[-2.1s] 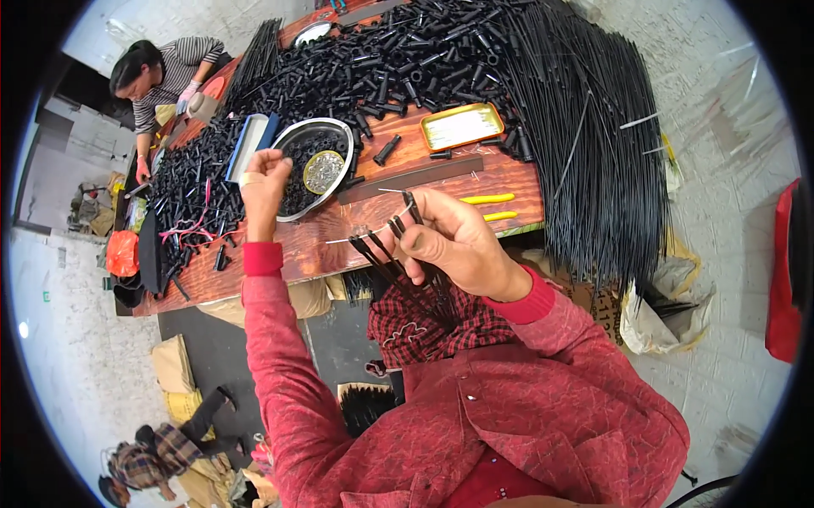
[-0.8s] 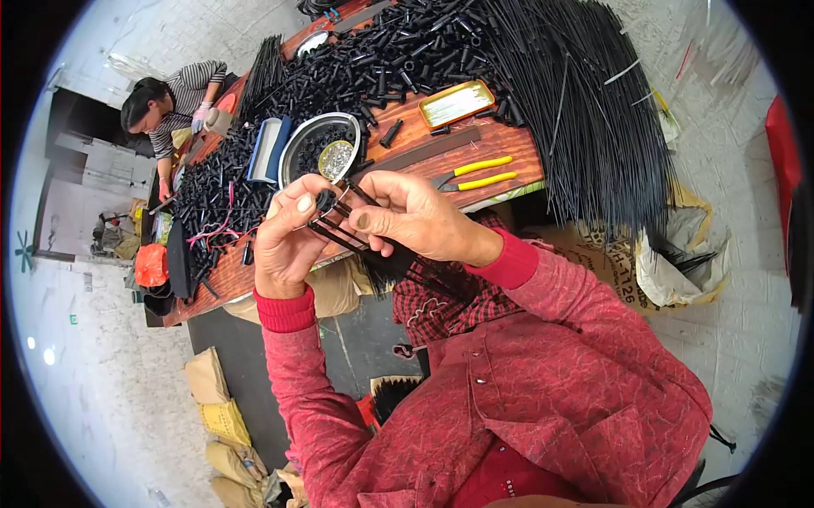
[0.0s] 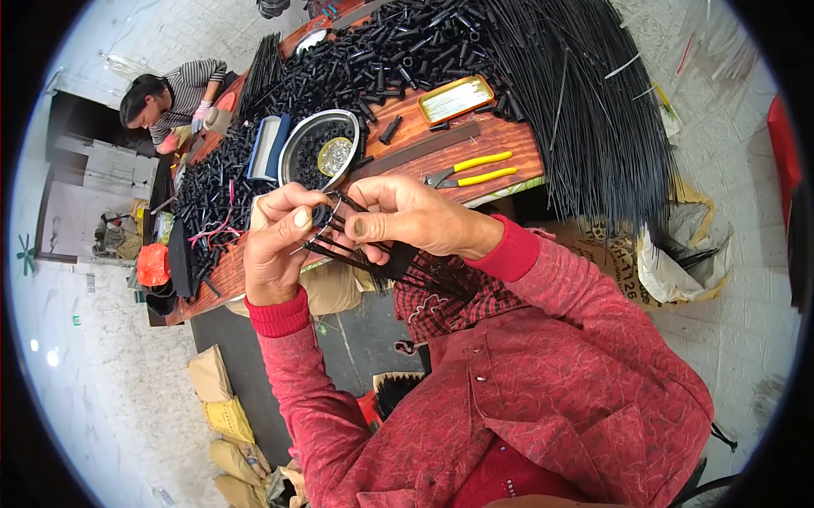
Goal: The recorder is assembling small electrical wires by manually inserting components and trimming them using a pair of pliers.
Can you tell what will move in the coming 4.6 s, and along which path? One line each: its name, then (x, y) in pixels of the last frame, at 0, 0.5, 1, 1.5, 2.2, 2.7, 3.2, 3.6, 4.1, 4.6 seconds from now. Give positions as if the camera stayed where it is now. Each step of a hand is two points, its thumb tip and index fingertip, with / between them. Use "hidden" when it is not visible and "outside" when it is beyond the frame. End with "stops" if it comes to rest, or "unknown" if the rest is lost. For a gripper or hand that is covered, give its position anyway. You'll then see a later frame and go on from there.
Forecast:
bundle of black ribs on wire: (390, 259) (394, 262) (396, 254) (395, 254) (396, 246) (394, 251) (394, 257) (389, 244) (382, 243) (383, 250)
round black plastic hub: (322, 215) (325, 223) (324, 206) (322, 204) (327, 198) (323, 207) (329, 218) (320, 191) (304, 196) (296, 203)
left hand: (300, 215)/(315, 199) (307, 224)/(317, 207) (317, 241)/(315, 190) (328, 228)/(315, 188) (334, 225)/(320, 184) (330, 231)/(320, 195) (337, 237)/(320, 206) (326, 204)/(313, 176) (317, 203)/(304, 176) (305, 214)/(292, 185)
right hand: (348, 222)/(345, 231) (351, 229)/(344, 237) (351, 216)/(345, 225) (348, 211)/(344, 220) (355, 209)/(354, 214) (348, 215)/(349, 221) (354, 222)/(353, 230) (343, 200)/(349, 208) (330, 213)/(337, 214) (328, 218)/(349, 224)

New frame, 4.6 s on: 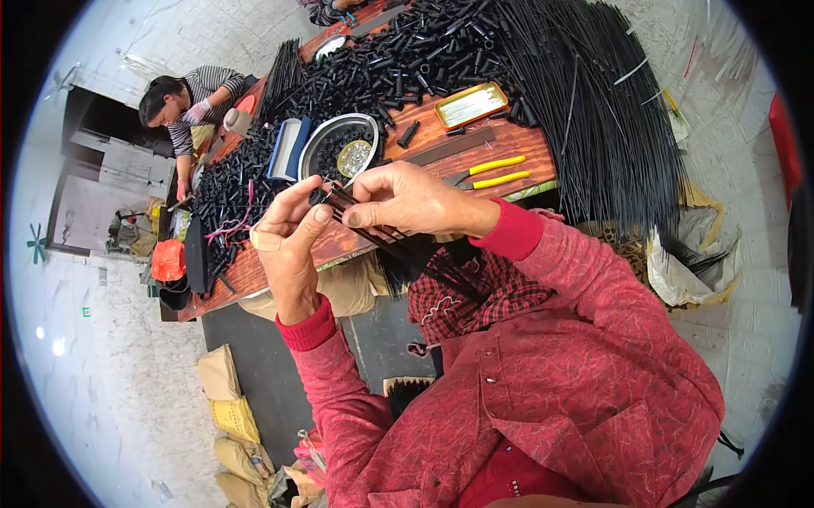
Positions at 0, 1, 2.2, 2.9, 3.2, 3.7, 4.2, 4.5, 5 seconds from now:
bundle of black ribs on wire: (399, 244) (397, 254) (382, 261) (400, 260) (409, 260) (415, 249) (403, 249) (393, 253) (400, 251)
round black plastic hub: (318, 197) (313, 208) (309, 230) (310, 214) (321, 211) (335, 197) (308, 196) (308, 205) (320, 196)
left hand: (326, 208)/(315, 180) (325, 216)/(307, 183) (323, 243)/(289, 183) (326, 222)/(290, 182) (337, 219)/(298, 183) (348, 197)/(316, 174) (301, 202)/(319, 169) (306, 209)/(326, 199) (316, 201)/(327, 163)
right hand: (348, 212)/(367, 219) (347, 216)/(364, 215) (353, 249)/(374, 287) (338, 218)/(333, 194) (335, 226)/(336, 195) (353, 182)/(370, 180) (486, 171)/(490, 156) (500, 195)/(496, 173) (477, 194)/(484, 202)

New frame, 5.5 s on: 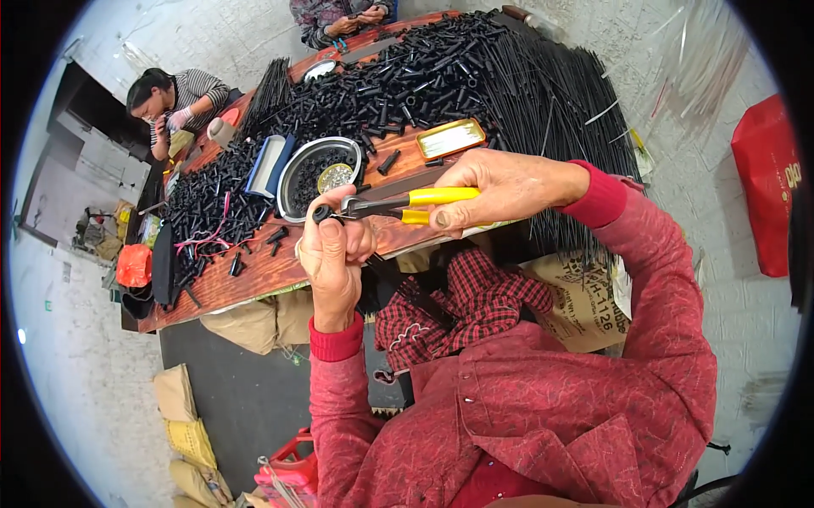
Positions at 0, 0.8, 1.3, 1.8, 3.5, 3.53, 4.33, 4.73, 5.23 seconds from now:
round black plastic hub: (323, 213) (321, 215) (320, 216) (327, 212) (323, 211) (323, 211) (320, 218) (318, 224) (309, 225)
yellow-handled pliers: (417, 206) (407, 205) (406, 207) (410, 205) (421, 230) (420, 229) (406, 224) (402, 238) (384, 253)
left hand: (327, 224)/(346, 187) (320, 222)/(340, 192) (319, 223)/(341, 196) (332, 220)/(345, 189) (310, 225)/(338, 188) (311, 224)/(338, 187) (313, 231)/(334, 192) (311, 237)/(331, 199) (302, 236)/(319, 205)
right hand: (436, 227)/(451, 233) (423, 226)/(444, 232) (434, 231)/(423, 189) (446, 233)/(442, 207) (438, 249)/(438, 259) (438, 247)/(434, 256) (414, 231)/(410, 247) (409, 247)/(411, 264) (396, 261)/(389, 281)

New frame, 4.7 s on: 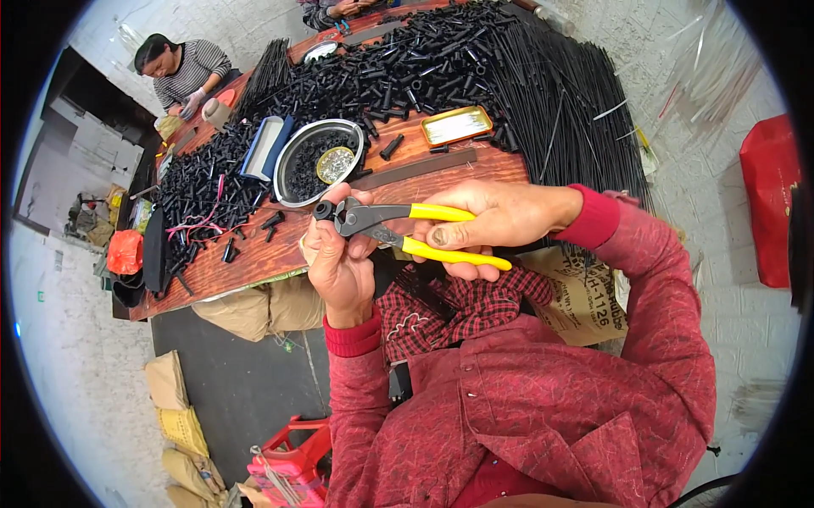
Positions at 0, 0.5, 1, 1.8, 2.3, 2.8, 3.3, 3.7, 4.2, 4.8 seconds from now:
bundle of black ribs on wire: (388, 265) (383, 273) (381, 272) (391, 258) (386, 254) (369, 256) (343, 250) (339, 249) (344, 247) (351, 254)
round black plastic hub: (324, 211) (314, 212) (323, 208) (326, 192) (309, 199) (289, 216) (274, 226) (276, 222) (280, 214) (281, 212)
yellow-handled pliers: (417, 230) (397, 245) (390, 282) (426, 237) (469, 88) (428, 130) (333, 163) (331, 167) (329, 160) (323, 138)
left hand: (317, 225)/(338, 184) (306, 224)/(324, 191) (305, 224)/(337, 193) (312, 200)/(341, 167) (297, 208)/(324, 171) (277, 226)/(300, 188) (265, 237)/(282, 201) (267, 234)/(284, 203) (271, 226)/(289, 196) (275, 219)/(292, 189)
right hand: (427, 240)/(423, 257) (411, 254)/(399, 274) (404, 282)/(385, 314) (436, 254)/(418, 257) (459, 112)/(456, 122) (437, 141)/(432, 132) (349, 160)/(349, 153) (346, 166)/(348, 159) (346, 161)/(348, 155) (323, 161)/(331, 159)

